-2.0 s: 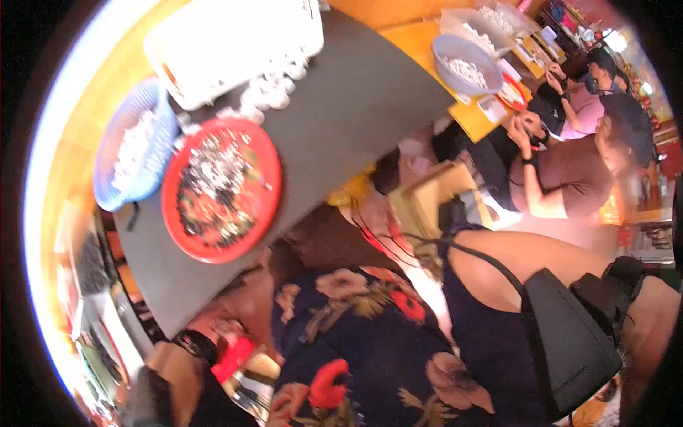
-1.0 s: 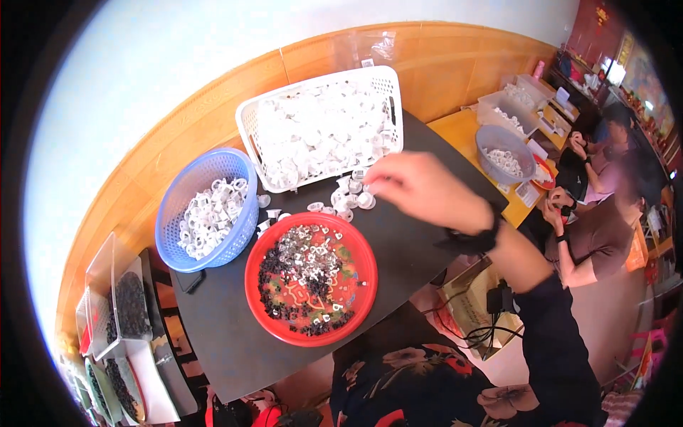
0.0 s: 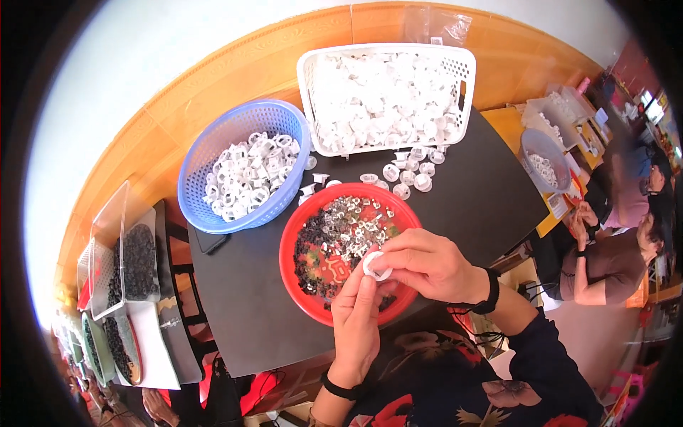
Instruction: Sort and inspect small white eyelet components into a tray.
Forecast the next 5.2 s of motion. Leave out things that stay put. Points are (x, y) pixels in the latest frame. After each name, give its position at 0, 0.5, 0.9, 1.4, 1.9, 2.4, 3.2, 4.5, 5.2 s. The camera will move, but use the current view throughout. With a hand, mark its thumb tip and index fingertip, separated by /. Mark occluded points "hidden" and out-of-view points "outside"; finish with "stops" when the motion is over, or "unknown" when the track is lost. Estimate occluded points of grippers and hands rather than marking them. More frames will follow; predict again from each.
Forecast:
white round plastic eyelet housing: (377, 266) (373, 273) (327, 286) (235, 279) (214, 254) (201, 255) (349, 280) hidden hidden
left hand: (367, 278)/(372, 252) (374, 285)/(358, 254) (328, 297)/(314, 270) (224, 290)/(222, 269) (204, 243)/(207, 245) (195, 243)/(199, 241) (370, 268)/(367, 265) (371, 269)/(383, 271) (373, 264)/(382, 275)
right hand: (391, 277)/(379, 263) (395, 282)/(386, 254) (407, 248)/(407, 243) (394, 243)/(393, 237) (404, 232)/(402, 226) (393, 238)/(392, 230) (393, 258)/(389, 252) (385, 256)/(382, 256) (389, 264)/(394, 255)

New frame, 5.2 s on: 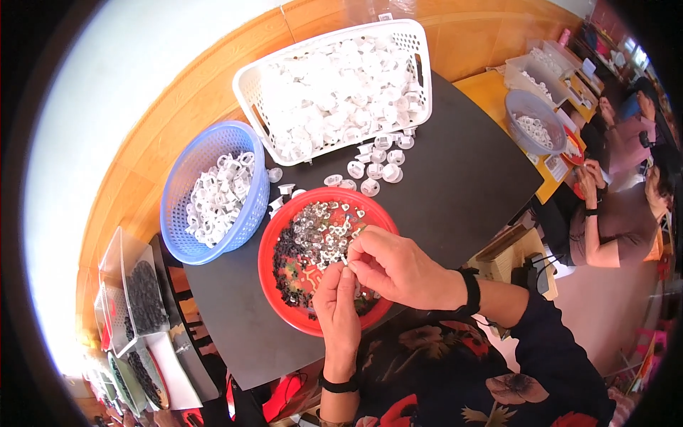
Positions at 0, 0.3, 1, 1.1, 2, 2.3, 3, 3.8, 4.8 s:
white round plastic eyelet housing: hidden (344, 281) (346, 267) (344, 268) (343, 268) (342, 267) (307, 275) (315, 287) (340, 285)
left hand: (345, 269)/(356, 278) (321, 266)/(345, 251) (328, 265)/(344, 240) (327, 266)/(342, 242) (336, 273)/(336, 249) (340, 272)/(341, 249) (299, 280)/(298, 254) (306, 290)/(307, 269) (357, 277)/(351, 273)
right hand: (357, 269)/(360, 259) (362, 261)/(364, 253) (358, 272)/(359, 266) (358, 276)/(355, 270) (353, 263)/(352, 259) (358, 267)/(357, 259) (377, 250)/(377, 246) (387, 262)/(384, 258) (359, 260)/(360, 268)

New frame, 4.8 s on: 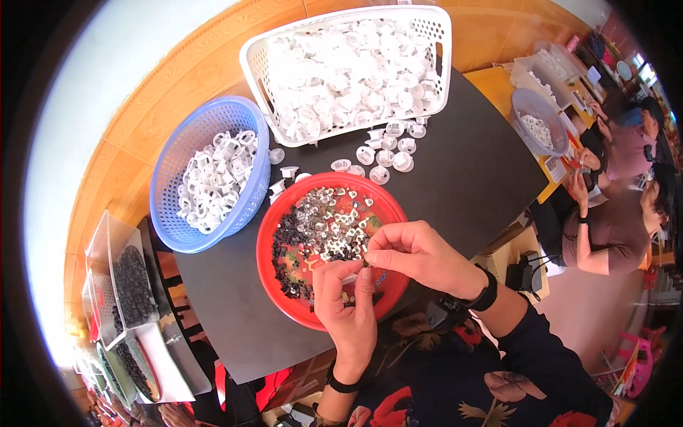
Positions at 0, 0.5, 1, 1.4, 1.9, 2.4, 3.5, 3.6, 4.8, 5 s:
white round plastic eyelet housing: (348, 279) (342, 283) (341, 284) (341, 284) (340, 285) (352, 286) hidden hidden (372, 304) (374, 301)
small black plastic insert: (366, 263) (361, 265) (361, 266) (360, 267) (360, 269) (369, 270) hidden hidden (367, 289) (368, 284)
left hand: (365, 271)/(359, 266) (354, 273)/(356, 272) (331, 278)/(335, 280) (330, 279)/(333, 282) (346, 278)/(352, 278) (363, 276)/(367, 276) (382, 313)/(399, 319) (385, 315)/(401, 321) (358, 291)/(371, 286) (359, 285)/(373, 285)
right hand: (371, 254)/(370, 261) (374, 259)/(373, 259) outside (410, 393)/(395, 380) (386, 265)/(383, 257) (380, 269)/(380, 261) (401, 307)/(396, 307) (401, 308)/(396, 307) (390, 280)/(384, 277) (388, 288)/(382, 284)

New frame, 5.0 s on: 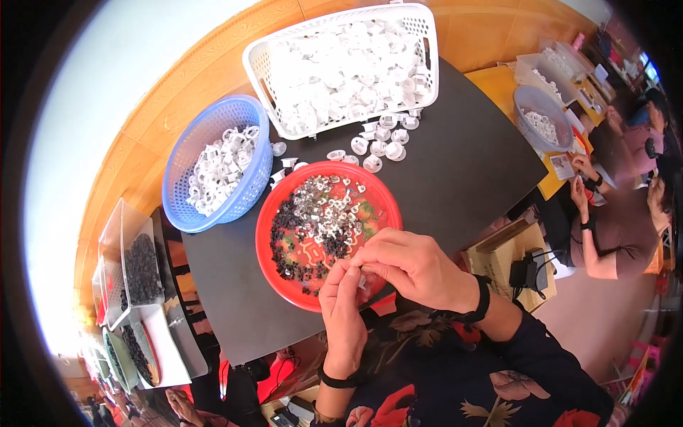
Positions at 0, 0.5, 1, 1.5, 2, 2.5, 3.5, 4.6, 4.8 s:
white round plastic eyelet housing: (362, 281) (358, 283) (354, 285) (350, 272) (345, 261) (363, 249) (358, 253) (340, 227) (334, 232)
small black plastic insert: (354, 263) (358, 253) (349, 270) (352, 276) (360, 253) (365, 247) (358, 256) (335, 228) (329, 234)
left hand: (347, 265)/(362, 265) (351, 260)/(363, 261) (342, 268)/(355, 275) (346, 274)/(352, 286) (337, 253)/(355, 248) (355, 255)/(359, 229) (351, 263)/(350, 235) (332, 238)/(339, 209) (319, 240)/(327, 206)
right hand: (372, 265)/(365, 260) (366, 253)/(373, 244) (363, 271)/(363, 265) (364, 273)/(367, 268) (375, 261)/(381, 253) (375, 251)/(382, 242) (372, 258)/(373, 250) (403, 155)/(401, 140) (396, 158)/(394, 146)

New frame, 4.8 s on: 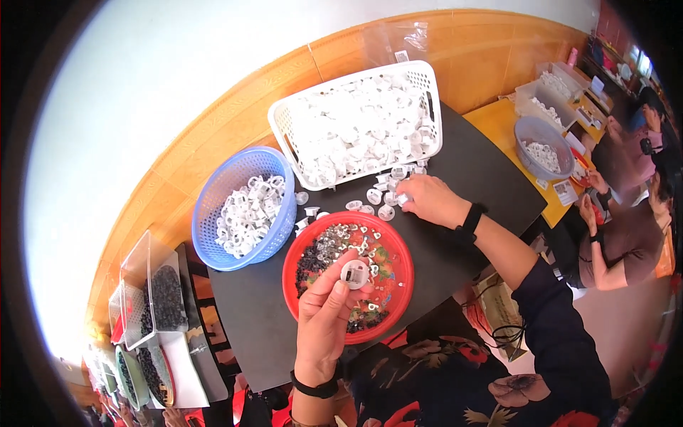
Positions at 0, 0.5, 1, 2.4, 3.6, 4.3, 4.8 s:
white round plastic eyelet housing: (403, 199) (402, 209) (422, 214) (406, 218) (406, 218) (418, 215) (417, 214)
white round plastic eyelet housing: hidden hidden hidden (262, 172) hidden hidden (421, 193)
left hand: (342, 281)/(348, 253) (336, 269)/(342, 245) (364, 300)/(368, 285) (306, 331)/(305, 321) (231, 387)/(248, 377) outside (248, 424)/outside
right hand: (407, 206)/(404, 194) (410, 219)/(400, 201) (425, 221)/(418, 207) (266, 168)/(263, 169) (327, 182)/(327, 178) (423, 223)/(418, 205) (424, 198)/(424, 194)

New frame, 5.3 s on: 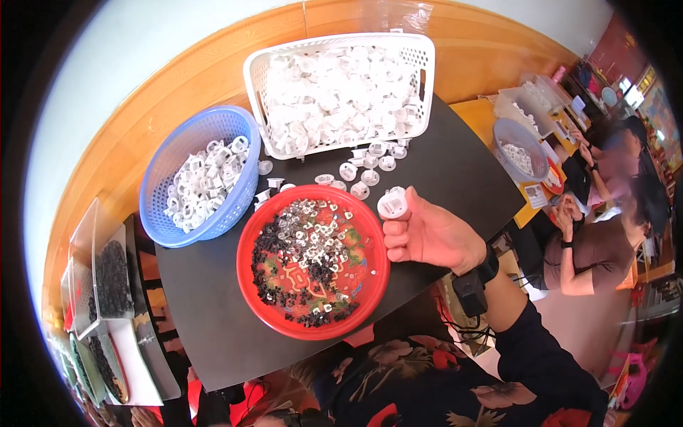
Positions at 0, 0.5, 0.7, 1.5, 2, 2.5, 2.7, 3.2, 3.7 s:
white round plastic eyelet housing: (393, 203) (321, 320) (314, 323) (311, 321) (330, 319) (306, 316) (305, 317) (320, 294) (323, 294)
left hand: outside (322, 330)/(304, 296) (305, 331)/(300, 299) (296, 299)/(316, 302) (317, 297)/(330, 293) (313, 298)/(317, 298) (306, 298)/(314, 293) (308, 300)/(310, 269) (311, 300)/(316, 271)
right hand: (408, 185)/(386, 216) (338, 292)/(322, 328) (332, 303)/(331, 336) (338, 235)/(341, 235) (328, 288)/(325, 287) (330, 296)/(329, 289) (329, 297)/(332, 289) (334, 297)/(335, 290) (341, 299)/(340, 293)

